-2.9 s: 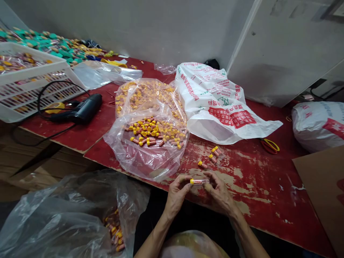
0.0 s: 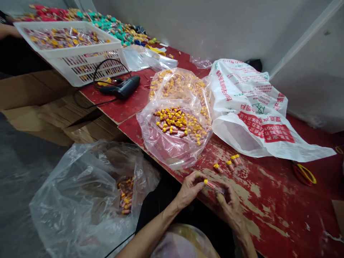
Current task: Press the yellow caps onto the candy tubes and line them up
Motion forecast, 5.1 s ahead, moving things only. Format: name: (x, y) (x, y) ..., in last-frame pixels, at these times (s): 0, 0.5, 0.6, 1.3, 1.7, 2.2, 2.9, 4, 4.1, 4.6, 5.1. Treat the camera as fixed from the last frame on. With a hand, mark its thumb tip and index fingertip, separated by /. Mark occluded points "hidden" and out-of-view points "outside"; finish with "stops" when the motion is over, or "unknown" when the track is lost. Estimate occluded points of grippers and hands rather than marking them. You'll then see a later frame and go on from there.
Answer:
right hand: (219, 190)/(217, 187) (222, 189)/(218, 195) (220, 190)/(218, 184) (221, 187)/(218, 185) (219, 187)/(215, 188) (222, 187)/(217, 189) (221, 188)/(217, 191) (219, 188)/(215, 191) (220, 188)/(216, 189) (219, 187)/(215, 186) (219, 186)/(215, 185)

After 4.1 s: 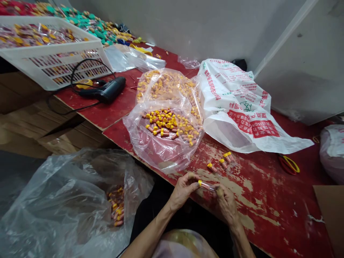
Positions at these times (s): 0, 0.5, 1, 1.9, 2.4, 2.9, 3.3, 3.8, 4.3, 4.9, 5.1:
yellow-capped candy tube: (207, 186) (206, 185) (206, 184) (205, 185) (213, 174) (212, 174) stops
yellow-capped candy tube: hidden hidden hidden hidden hidden hidden hidden (173, 143) (205, 173) (207, 180) (206, 181)
left hand: (201, 184)/(200, 180) (200, 183)/(200, 180) (201, 183)/(200, 180) (199, 185)/(199, 181) (183, 164)/(186, 160) (177, 134)/(180, 134) (176, 138)/(176, 140) (171, 145)/(169, 144) (198, 175)/(196, 168) (201, 181)/(200, 175) (201, 182)/(201, 177)
right hand: (215, 188)/(211, 189) (214, 187)/(210, 187) (214, 186)/(211, 185) (214, 187)/(211, 187) (219, 180)/(218, 179) (225, 177)/(222, 172) (234, 139)/(231, 137) (229, 140)/(229, 135) (214, 176)/(212, 169) (215, 185)/(212, 178) (216, 183)/(211, 186)

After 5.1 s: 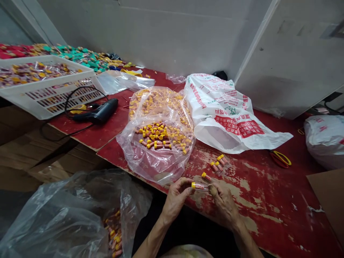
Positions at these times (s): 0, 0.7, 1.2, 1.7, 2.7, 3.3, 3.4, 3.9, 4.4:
yellow-capped candy tube: (200, 186) (200, 188) (200, 188) (202, 189) (216, 173) (213, 171) stops
yellow-capped candy tube: hidden hidden hidden hidden hidden (160, 148) (159, 151) (172, 162) (187, 176)
left hand: (194, 187)/(194, 182) (194, 189)/(195, 184) (194, 189)/(194, 185) (196, 189)/(196, 185) (159, 161)/(162, 159) (159, 152)/(159, 149) (161, 155)/(160, 151) unknown
right hand: (209, 187)/(207, 191) (210, 187)/(205, 189) (208, 192)/(205, 190) (210, 191)/(208, 192) (222, 178)/(223, 174) (228, 154)/(224, 153) (226, 151)/(223, 150) (222, 135)/(223, 136) (210, 170)/(208, 165)

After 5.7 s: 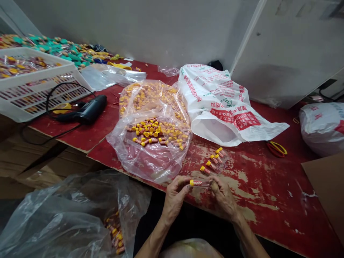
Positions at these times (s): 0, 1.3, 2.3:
yellow-capped candy tube: (198, 183) (200, 188) (202, 189)
right hand: (209, 180)/(203, 180) (210, 186)/(207, 192) (209, 188)/(208, 193)

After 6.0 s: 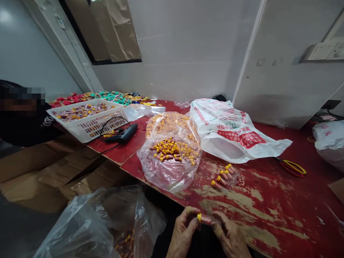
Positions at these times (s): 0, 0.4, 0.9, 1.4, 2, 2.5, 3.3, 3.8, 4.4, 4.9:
yellow-capped candy tube: (206, 220) (209, 214) (220, 213) (216, 194) (218, 189) stops
yellow-capped candy tube: hidden hidden hidden hidden hidden hidden hidden hidden (161, 156) (202, 173)
left hand: (199, 218)/(201, 214) (203, 210)/(204, 208) (216, 208)/(215, 204) (217, 190)/(214, 187) (219, 188)/(216, 181) (206, 187)/(208, 181) (162, 160)/(163, 159) (164, 159)/(164, 158) (160, 159)/(160, 157) (199, 174)/(198, 171)
right hand: (213, 223)/(211, 219) (218, 219)/(216, 210) (230, 220)/(226, 223) (221, 201)/(220, 199) (220, 196)/(222, 193) (223, 195)/(225, 191) (224, 197)/(221, 192) (220, 146)/(222, 146) (221, 145)/(222, 144) (222, 176)/(217, 175)

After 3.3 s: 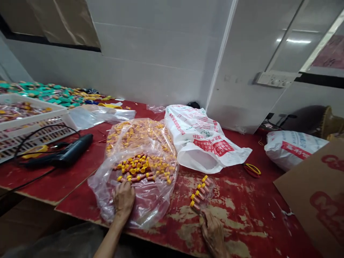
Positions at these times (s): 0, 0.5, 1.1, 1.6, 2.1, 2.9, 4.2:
yellow-capped candy tube: hidden hidden (130, 182) (182, 200) (196, 210) (200, 217) (197, 223)
left hand: (131, 186)/(133, 184) (133, 184)/(134, 181) (127, 186)/(127, 183) (178, 202)/(177, 196) (190, 212)/(189, 206) (195, 218)/(193, 214) (190, 223)/(188, 219)
right hand: (205, 219)/(201, 212) (198, 159)/(199, 158) (199, 158)/(200, 156) (202, 199)/(197, 197) (206, 210)/(200, 206) (208, 217)/(206, 220) (205, 223)/(204, 227)

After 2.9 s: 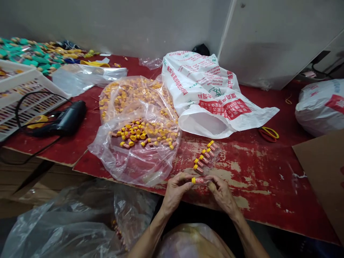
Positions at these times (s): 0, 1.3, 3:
yellow-capped candy tube: (200, 181) (196, 185) (193, 174)
left hand: (194, 183)/(193, 179) (188, 187)/(187, 183) (154, 164)/(153, 161)
right hand: (208, 181)/(206, 182) (204, 187)/(203, 188) (201, 127)/(199, 125)

